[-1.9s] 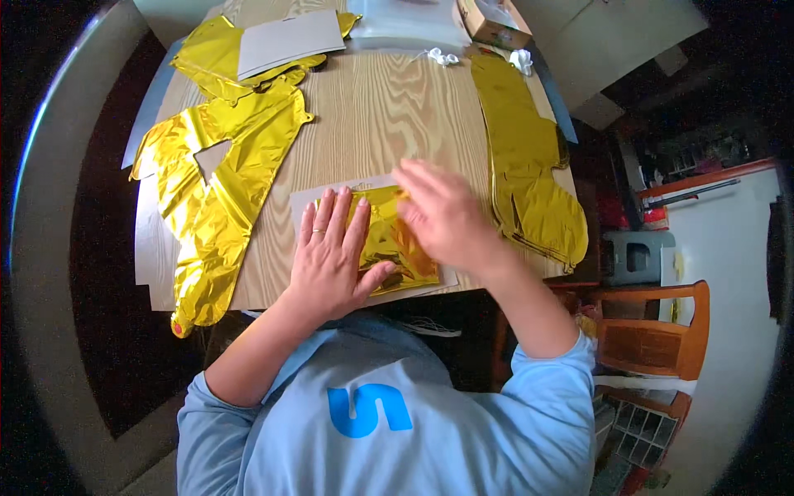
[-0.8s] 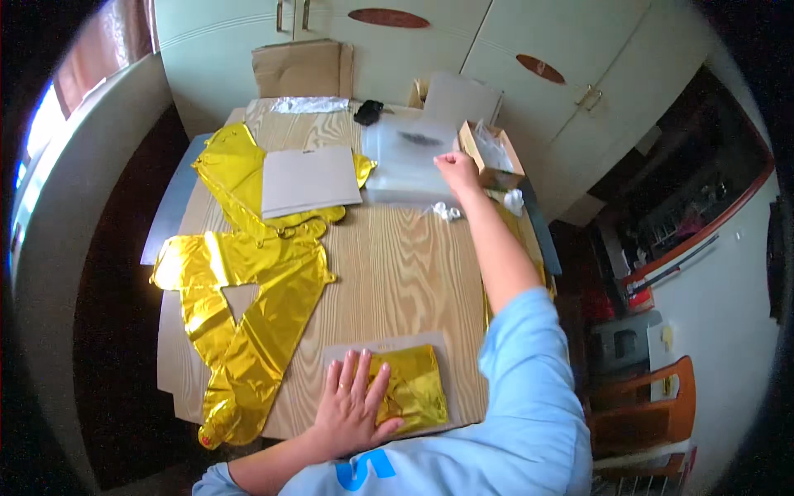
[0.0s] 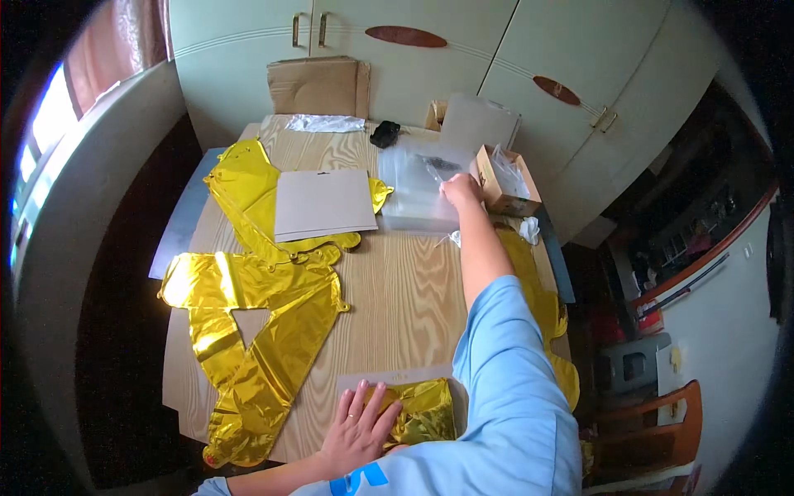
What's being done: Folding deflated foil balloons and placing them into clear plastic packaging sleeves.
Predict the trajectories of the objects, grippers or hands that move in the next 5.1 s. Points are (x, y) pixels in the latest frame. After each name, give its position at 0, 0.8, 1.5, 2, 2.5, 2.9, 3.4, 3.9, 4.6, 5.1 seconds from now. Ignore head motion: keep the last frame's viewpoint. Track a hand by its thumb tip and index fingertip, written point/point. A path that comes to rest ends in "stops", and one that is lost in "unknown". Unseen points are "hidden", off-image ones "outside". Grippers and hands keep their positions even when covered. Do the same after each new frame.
folded gold foil balloon: (407, 415) (408, 432) (399, 464) (397, 450) (410, 482) (406, 459) (392, 457) (402, 470) (392, 460) (394, 458)
grey cardboard backing card: (402, 413) (402, 413) (396, 454) (393, 442) (402, 471) (400, 445) (390, 443) (401, 455) (387, 449) (387, 446)
clear plastic sleeve with printed warning: (432, 176) (388, 388) (344, 359) (338, 354) (350, 372) (364, 373) (381, 382) (398, 379) (376, 395) (378, 405)
left hand: (405, 446)/(392, 404) (355, 347)/(369, 324) (344, 378)/(350, 368) (347, 385)/(346, 380) (357, 396)/(350, 392) (352, 402)/(354, 395) (358, 399)/(360, 388) (375, 400)/(366, 385) (370, 432)/(371, 419) (371, 456)/(371, 446)
right hand: (439, 182)/(445, 185) (390, 356)/(399, 355) (424, 434)/(428, 410) (414, 465)/(408, 451) (441, 484)/(434, 469) (419, 466)/(418, 451) (400, 467)/(397, 459) (413, 479)/(403, 476) (399, 469)/(394, 461) (401, 469)/(391, 461)

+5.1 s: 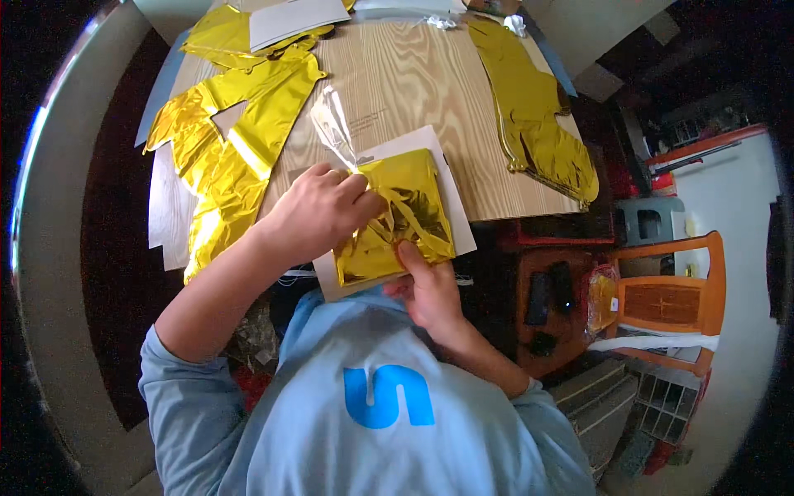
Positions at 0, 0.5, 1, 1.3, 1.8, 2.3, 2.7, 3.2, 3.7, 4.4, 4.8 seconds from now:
folded gold foil balloon: (392, 216) (378, 221) (375, 229) (377, 278) (404, 319) (401, 292) (396, 277) (400, 301) (396, 276) (390, 185) (374, 183)
grey cardboard backing card: (386, 213) (371, 219) (366, 228) (369, 274) (397, 314) (388, 288) (385, 280) (392, 300) (388, 279) (380, 194) (366, 186)
clear plastic sleeve with printed warning: (366, 144) (348, 168) (354, 181) (366, 255) (395, 289) (386, 249) (380, 238) (388, 262) (383, 239) (377, 166) (364, 163)
left hand: (364, 219)/(362, 202) (344, 224)/(345, 207) (282, 197)/(287, 180) (322, 243)/(323, 213) (343, 310)/(352, 281) (332, 322)/(350, 304) (311, 254)/(330, 248) (328, 289)/(343, 278) (315, 274)/(336, 273) (292, 216)/(359, 197) (316, 217)/(355, 201)
right hand: (405, 242)/(394, 239) (408, 255)/(394, 257) (417, 269)/(399, 273) (476, 288)/(433, 274) (469, 273)/(455, 271) (474, 277)/(458, 278) (465, 259)/(448, 263) (456, 270)/(441, 266) (458, 300)/(440, 287) (415, 244)/(407, 213) (401, 239)/(386, 213)

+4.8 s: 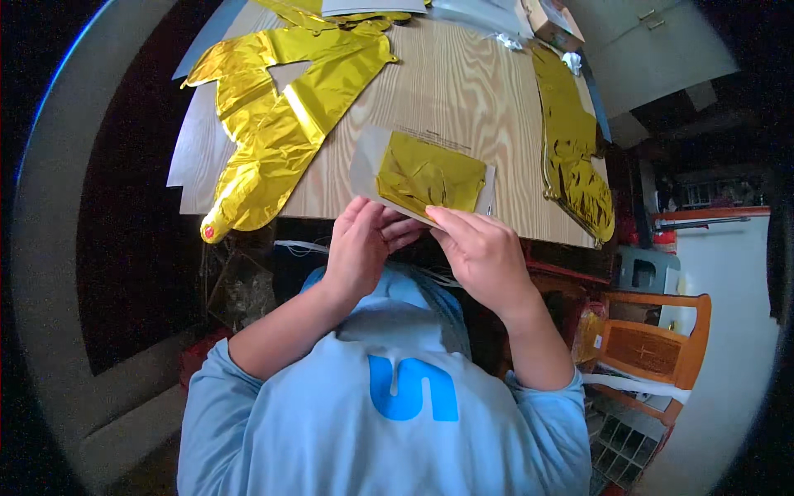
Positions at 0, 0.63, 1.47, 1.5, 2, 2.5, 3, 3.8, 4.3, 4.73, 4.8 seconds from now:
folded gold foil balloon: (429, 177) (427, 189) (425, 204) (426, 206) (429, 192) (438, 174) (431, 169) stops
grey cardboard backing card: (421, 177) (417, 194) (415, 213) (416, 216) (420, 204) (429, 181) (423, 176) (423, 168) stops
clear plastic sleeve with printed warning: (423, 155) (420, 167) (418, 182) (419, 184) (423, 181) (429, 178) (423, 176) stops
left hand: (363, 195)/(400, 189) (408, 222)/(415, 207) (408, 253)/(409, 230) (409, 253)/(410, 232) (412, 253)/(414, 238) (415, 249)/(427, 248) (415, 245)/(428, 248) (401, 257)/(408, 216) (392, 232)/(410, 173) (384, 227)/(401, 177) (383, 226)/(398, 182)
right hand: (442, 236)/(434, 208) (437, 248)/(430, 219) (434, 276)/(427, 251) (434, 275)/(427, 251) (437, 267)/(430, 238) (430, 247)/(428, 215) (422, 237)/(428, 202) (440, 236)/(458, 227) (428, 238)/(413, 237) (415, 262)/(412, 272) (422, 267)/(423, 274)

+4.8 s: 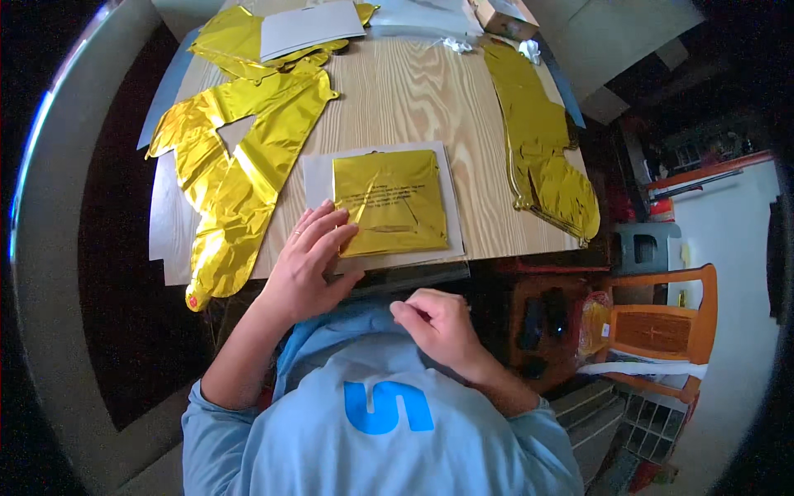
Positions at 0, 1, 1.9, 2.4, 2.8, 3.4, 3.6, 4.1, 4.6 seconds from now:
folded gold foil balloon: (388, 202) (390, 196) (379, 207) (375, 205) (377, 207) (378, 208) (378, 208) (377, 201) (375, 167)
grey cardboard backing card: (382, 207) (385, 201) (382, 201) (378, 200) (379, 202) (382, 204) (381, 205) (381, 200) (381, 166)
clear plastic sleeve with printed warning: (382, 210) (385, 203) (382, 203) (379, 203) (380, 205) (382, 206) (381, 208) (381, 203) (381, 168)
left hand: (351, 269)/(356, 226) (349, 260)/(353, 244) (358, 270)/(356, 256) (360, 273)/(360, 242) (361, 273)/(360, 235) (361, 272)/(359, 240) (364, 276)/(361, 248) (356, 250)/(354, 240) (354, 203)/(350, 195)
right hand: (395, 305)/(398, 310) (371, 291)/(379, 247) (407, 284)/(413, 262) (432, 257)/(428, 229) (409, 152)/(409, 151) (456, 180)/(462, 183) (457, 218)/(463, 216) (421, 271)/(424, 255) (413, 221)/(408, 194)

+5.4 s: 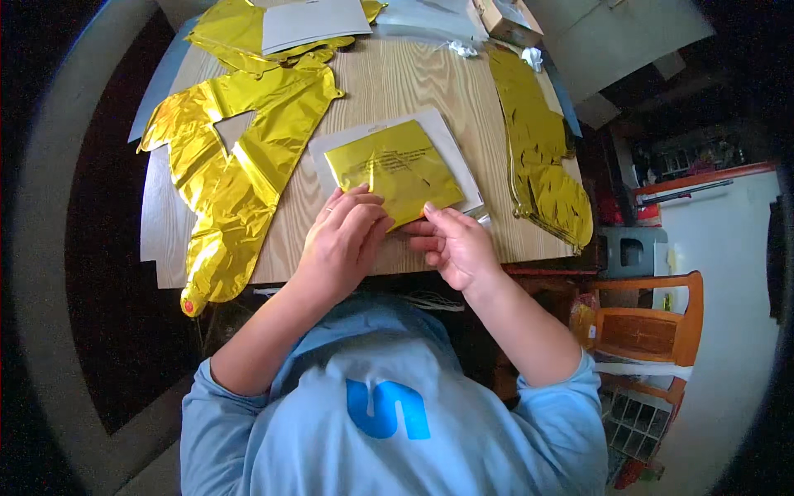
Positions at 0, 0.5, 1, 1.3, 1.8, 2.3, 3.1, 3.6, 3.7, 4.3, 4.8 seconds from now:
folded gold foil balloon: (393, 174) (418, 217) (399, 228) (402, 230) (400, 223) (392, 224) (396, 222) (396, 220) (396, 220) (401, 215) (408, 208)
grey cardboard backing card: (393, 174) (389, 166) (374, 131) (374, 132) (368, 123) stops
clear plastic sleeve with printed warning: (393, 176) (389, 169) (374, 133) (374, 135) (368, 125) stops
left hand: (382, 221)/(379, 211) (373, 204)/(367, 192) (354, 172)/(353, 156) (386, 177)/(386, 160) (392, 177)/(393, 173) (386, 174)/(376, 156) (391, 173)/(381, 160) (394, 168)/(383, 158) (394, 168)/(385, 157) (370, 168)/(371, 146) (362, 168)/(372, 140)
right hand: (426, 204)/(419, 210) (448, 244)/(441, 251) (424, 265)/(414, 273) (416, 277)/(403, 280) (419, 271)/(405, 274) (425, 277)/(421, 295) (432, 167)/(421, 167) (430, 167)/(425, 168) (429, 168)/(426, 170) (433, 163)/(432, 172) (437, 153)/(445, 169)

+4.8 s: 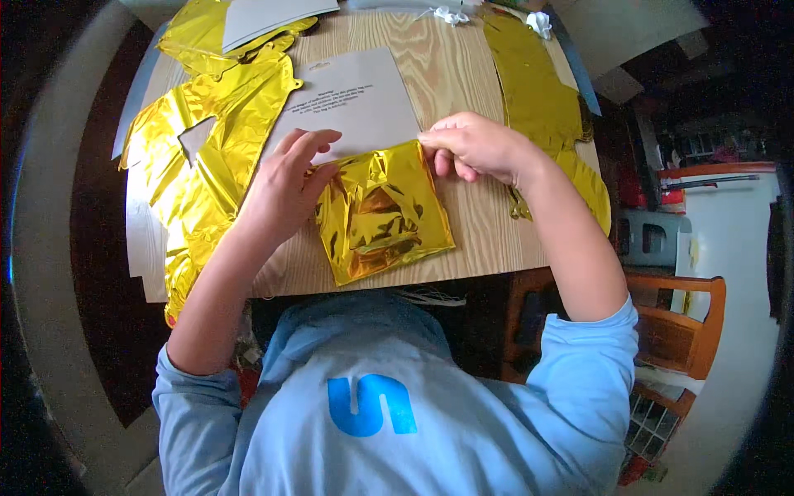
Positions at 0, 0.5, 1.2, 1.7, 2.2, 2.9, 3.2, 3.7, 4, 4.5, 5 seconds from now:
folded gold foil balloon: (382, 211) (379, 206) (380, 211) (377, 214) (378, 217) (377, 217) (370, 220) (377, 215) (376, 212) (367, 214) (360, 219)
left hand: (328, 168)/(335, 135) (325, 161)/(325, 128) (395, 246)/(373, 169) (393, 245)/(373, 170) (339, 227)/(349, 168) (333, 230)/(351, 172) (319, 229)/(328, 163) (393, 241)/(367, 169) (390, 241)/(363, 170) (384, 243)/(362, 169) (378, 256)/(341, 177)
right hand: (416, 143)/(427, 161) (415, 142)/(431, 158) (418, 154)/(432, 158) (380, 201)/(395, 147) (384, 209)/(403, 143) (386, 216)/(404, 151) unknown

